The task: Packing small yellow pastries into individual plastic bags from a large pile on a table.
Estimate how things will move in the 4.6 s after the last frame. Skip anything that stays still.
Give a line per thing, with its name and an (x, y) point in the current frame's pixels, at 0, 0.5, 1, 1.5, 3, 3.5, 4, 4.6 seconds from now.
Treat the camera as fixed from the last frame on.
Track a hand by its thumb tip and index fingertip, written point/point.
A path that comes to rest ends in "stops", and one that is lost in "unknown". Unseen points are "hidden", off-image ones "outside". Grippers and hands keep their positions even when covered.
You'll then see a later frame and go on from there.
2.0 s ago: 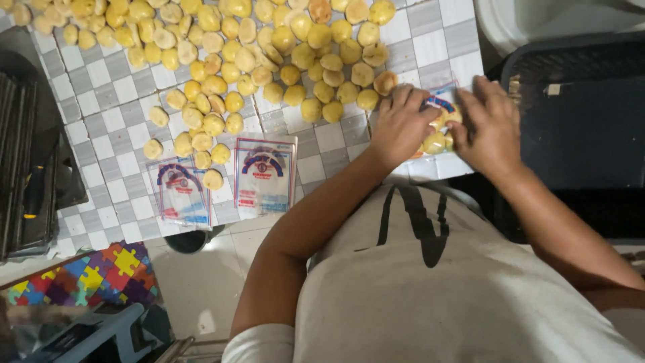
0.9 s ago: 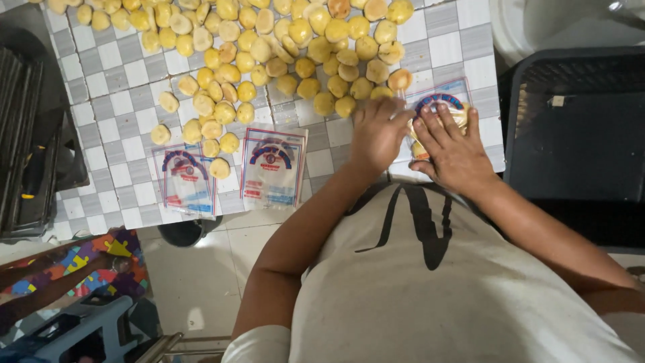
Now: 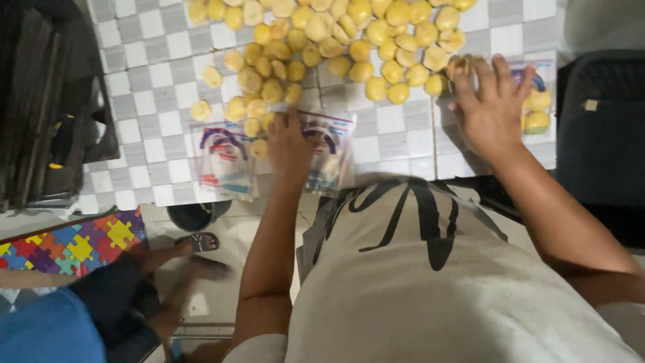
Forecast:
printed plastic pastry bag: (322, 151) (322, 149) (331, 149) (332, 143) (335, 148) (336, 150) (338, 146) (321, 139)
stack of empty printed bags: (322, 156) (303, 154) (269, 157) stops
small yellow pastry: (435, 86) (432, 93) (378, 116) (338, 155) (343, 136) (349, 142) (352, 141) (335, 131)
small yellow pastry: (377, 89) (377, 89) (377, 89) (377, 89) (376, 101) (333, 145) (337, 151) (317, 140)
small yellow pastry: (398, 93) (398, 93) (398, 93) (398, 93) (398, 93) (398, 93) (367, 93) (320, 125)
left hand: (320, 141)/(292, 110) (309, 131)/(304, 123) (313, 121)/(310, 111) (316, 127)/(311, 108) (315, 123)/(331, 120) (312, 118)/(329, 115) (313, 120)/(332, 113) (275, 106)/(302, 92)
right hand: (450, 105)/(458, 72) (433, 103)/(439, 103) (377, 132)/(364, 109) (338, 163)/(328, 149) (365, 116)/(371, 88) (340, 111)/(333, 114) (362, 105)/(358, 91) (322, 113)/(315, 68)

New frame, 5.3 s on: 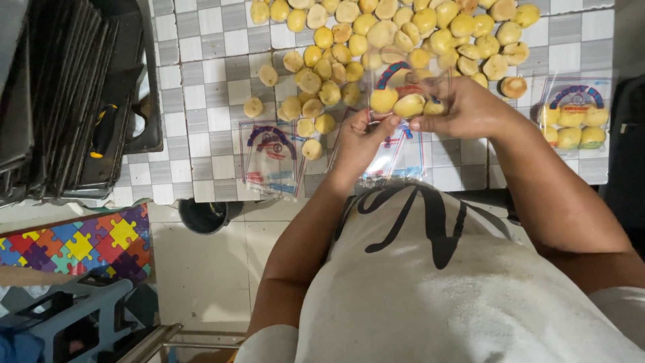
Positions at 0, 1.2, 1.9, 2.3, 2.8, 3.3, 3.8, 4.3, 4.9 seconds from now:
printed plastic pastry bag: (406, 86) (413, 84) (423, 96) (415, 88) (402, 101) (398, 105) (398, 102) (396, 111) (401, 117)
small yellow pastry: (434, 107) (437, 107) (444, 105) (435, 121) (427, 120) (425, 117) (431, 114) (426, 119) hidden
small yellow pastry: (383, 100) (388, 95) (387, 109) (386, 118) (374, 126) (372, 124) (375, 128) (370, 128) hidden
small yellow pastry: (408, 105) (410, 106) (422, 102) (412, 118) (401, 124) (398, 120) (404, 123) (400, 127) hidden
left hand: (399, 117)/(395, 114) (393, 82)/(392, 75) (411, 93)/(402, 84) (397, 94)/(388, 94) (392, 113)/(386, 109) (405, 119)/(396, 109) (407, 123)/(407, 117) (400, 125)/(400, 113) (382, 121)/(397, 116)
right hand: (409, 128)/(411, 107) (397, 110)/(402, 95) (406, 123)/(410, 98) (409, 96)/(408, 103) (407, 137)/(403, 103) (412, 137)/(413, 99) (415, 139)/(419, 109) (409, 139)/(414, 115) (419, 131)/(411, 121)

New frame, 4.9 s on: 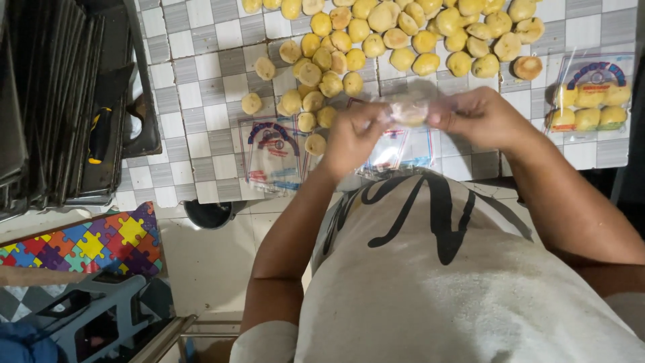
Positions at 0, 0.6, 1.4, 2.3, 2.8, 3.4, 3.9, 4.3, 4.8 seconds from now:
printed plastic pastry bag: (408, 111) (400, 135) (396, 137) (392, 129) (390, 126) (385, 135) (382, 136) (384, 136) (387, 135)
small yellow pastry: hidden hidden (417, 148) (412, 140) (409, 137) (404, 148) stops
small yellow pastry: hidden hidden (375, 156) (372, 150) (369, 150) (363, 157) stops
small yellow pastry: (460, 64) (460, 64) (458, 63) (411, 77) (401, 88) (398, 108) (393, 113) (396, 116) (398, 115)
small yellow pastry: (426, 65) (426, 65) (426, 65) (426, 65) (426, 65) (426, 65) (374, 74) (387, 130) (388, 130)
left hand: (388, 115)/(404, 110) (396, 165)/(399, 154) (381, 120)/(384, 116) (384, 113)/(386, 114) (386, 118)/(383, 114) (371, 110)/(380, 110) (366, 115)/(381, 114) (366, 114)/(381, 108) (372, 138)/(378, 101)
right hand: (428, 125)/(418, 115) (420, 162)/(399, 142) (487, 76)/(466, 45) (411, 96)/(411, 80) (406, 104)/(405, 87) (397, 106)/(395, 112) (375, 89)/(377, 74) (411, 68)/(396, 68) (422, 92)/(435, 65)

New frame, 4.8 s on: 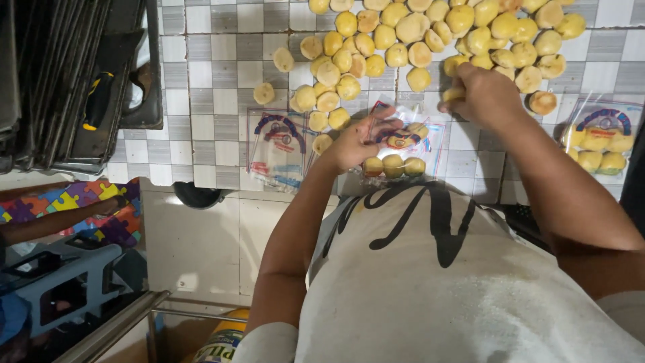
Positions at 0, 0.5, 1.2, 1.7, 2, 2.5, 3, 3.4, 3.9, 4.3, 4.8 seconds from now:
printed plastic pastry bag: (399, 146) (397, 148) (395, 147) (391, 149) (390, 148) (399, 140) (485, 137) (577, 136) (608, 104) (618, 56) (613, 56)
small yellow pastry: (414, 166) (411, 164) (411, 167) (410, 169) (411, 168) (422, 157) (541, 158) hidden hidden hidden outside
small yellow pastry: (373, 166) hidden hidden (369, 171) (369, 170) (380, 159) (484, 157) hidden hidden hidden (621, 77)
small yellow pastry: (393, 165) (391, 166) (390, 167) (389, 169) (390, 169) (400, 158) (512, 156) hidden hidden hidden outside
small yellow pastry: (417, 131) (408, 130) (409, 140) (410, 146) (410, 149) (422, 139) hidden hidden hidden hidden hidden
small yellow pastry: (399, 140) hidden hidden (389, 150) (390, 151) (400, 137) hidden hidden hidden hidden hidden
small yellow pastry: (453, 96) (381, 124) (376, 138) (373, 148) (371, 153) (382, 140) hidden hidden hidden hidden hidden
left hand: (383, 147)/(395, 111) (392, 143)/(380, 97) (404, 143)/(390, 126) (387, 148)/(387, 139) (383, 143)/(385, 119) (380, 125)/(380, 125) (482, 122)/(468, 128) (595, 114)/(597, 121) (579, 106)/(592, 91) (467, 111)/(481, 96) (383, 138)/(372, 100)
right hand: (440, 109)/(457, 84) (386, 133)/(383, 124) (403, 140)/(405, 126) (408, 139)/(409, 138) (398, 143)/(395, 113) (413, 130)/(402, 99) (530, 113)/(529, 99) outside (597, 125)/(629, 80) (604, 85)/(631, 27) (426, 181)/(404, 149)

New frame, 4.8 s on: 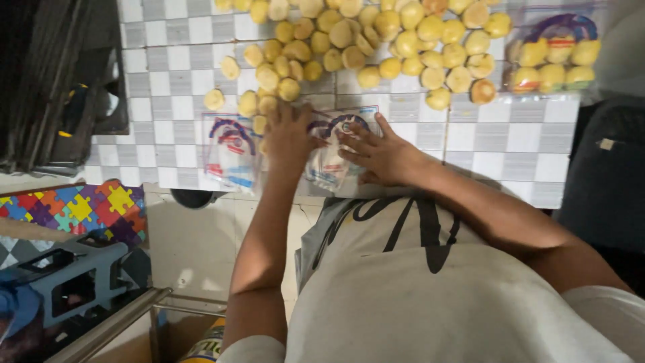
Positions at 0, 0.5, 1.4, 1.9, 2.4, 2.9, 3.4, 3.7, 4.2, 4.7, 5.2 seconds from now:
printed plastic pastry bag: (355, 141) (347, 143) (327, 157) (335, 153) (322, 153) (331, 151) (326, 151) (326, 155) (321, 154) (324, 155) (293, 148)
stack of empty printed bags: (322, 151) (243, 169) stops
small yellow pastry: (369, 77) (362, 80) (345, 158) (366, 113) (338, 145) (349, 144) (348, 142) (348, 149) (346, 149) hidden hidden
small yellow pastry: hidden hidden hidden (317, 67) (317, 67) (311, 89) (343, 110) (328, 149) (323, 150) (327, 153) hidden
small yellow pastry: hidden hidden hidden hidden hidden hidden (320, 65) (320, 65) (321, 90) (313, 129) hidden
left hand: (323, 141)/(308, 106) (324, 141)/(315, 109) (330, 128)/(327, 120) (343, 134)/(341, 126) (317, 121)/(330, 117) (325, 128)/(327, 119) (317, 124)/(324, 121) (315, 123)/(323, 117) (310, 126)/(320, 116) (324, 137)/(321, 116) (301, 127)/(307, 117)
right hand: (357, 182)/(338, 151) (363, 90)/(368, 72) (341, 167)/(343, 148) (360, 123)/(355, 109) (329, 99)/(321, 105) (318, 93)/(311, 82) (347, 117)/(346, 106) (331, 129)/(323, 122) (330, 93)/(327, 75) (327, 135)/(324, 122) (343, 151)/(318, 106)

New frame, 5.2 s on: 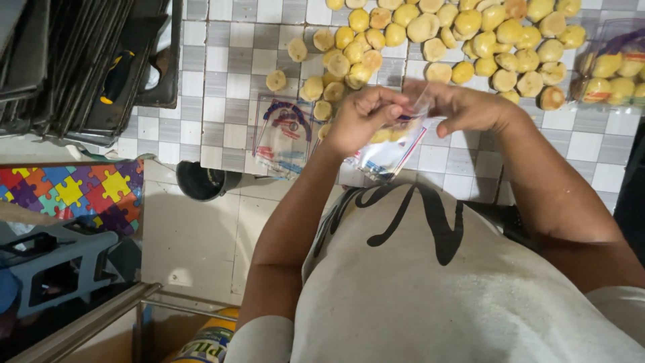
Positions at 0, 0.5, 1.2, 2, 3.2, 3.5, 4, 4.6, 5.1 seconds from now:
printed plastic pastry bag: (393, 126) (421, 78) (425, 72) (420, 133) (412, 143) stops
small yellow pastry: (508, 98) (508, 98) (508, 98) (509, 99) (432, 125) stops
small yellow pastry: (437, 74) (437, 74) (437, 74) (437, 74) (441, 74) (430, 82) (404, 119) (408, 144) (408, 142)
small yellow pastry: (463, 72) (463, 72) (463, 72) (463, 72) (463, 72) (463, 72) (463, 72) (456, 87) (415, 103)
left hand: (402, 106)/(407, 96) (391, 130)/(387, 115) (427, 116)/(419, 111) (407, 138)/(405, 137) (407, 120)/(414, 119) (404, 117)/(411, 116) (402, 121)/(404, 116) (399, 137)/(406, 115) (401, 150)/(395, 95)
right hand: (433, 136)/(404, 90) (425, 95)/(420, 92) (426, 90)/(425, 83) (517, 94)/(516, 89) (442, 77)/(446, 70) (432, 92)/(433, 76) (418, 122)/(409, 114) (453, 95)/(463, 78) (418, 113)/(417, 98)

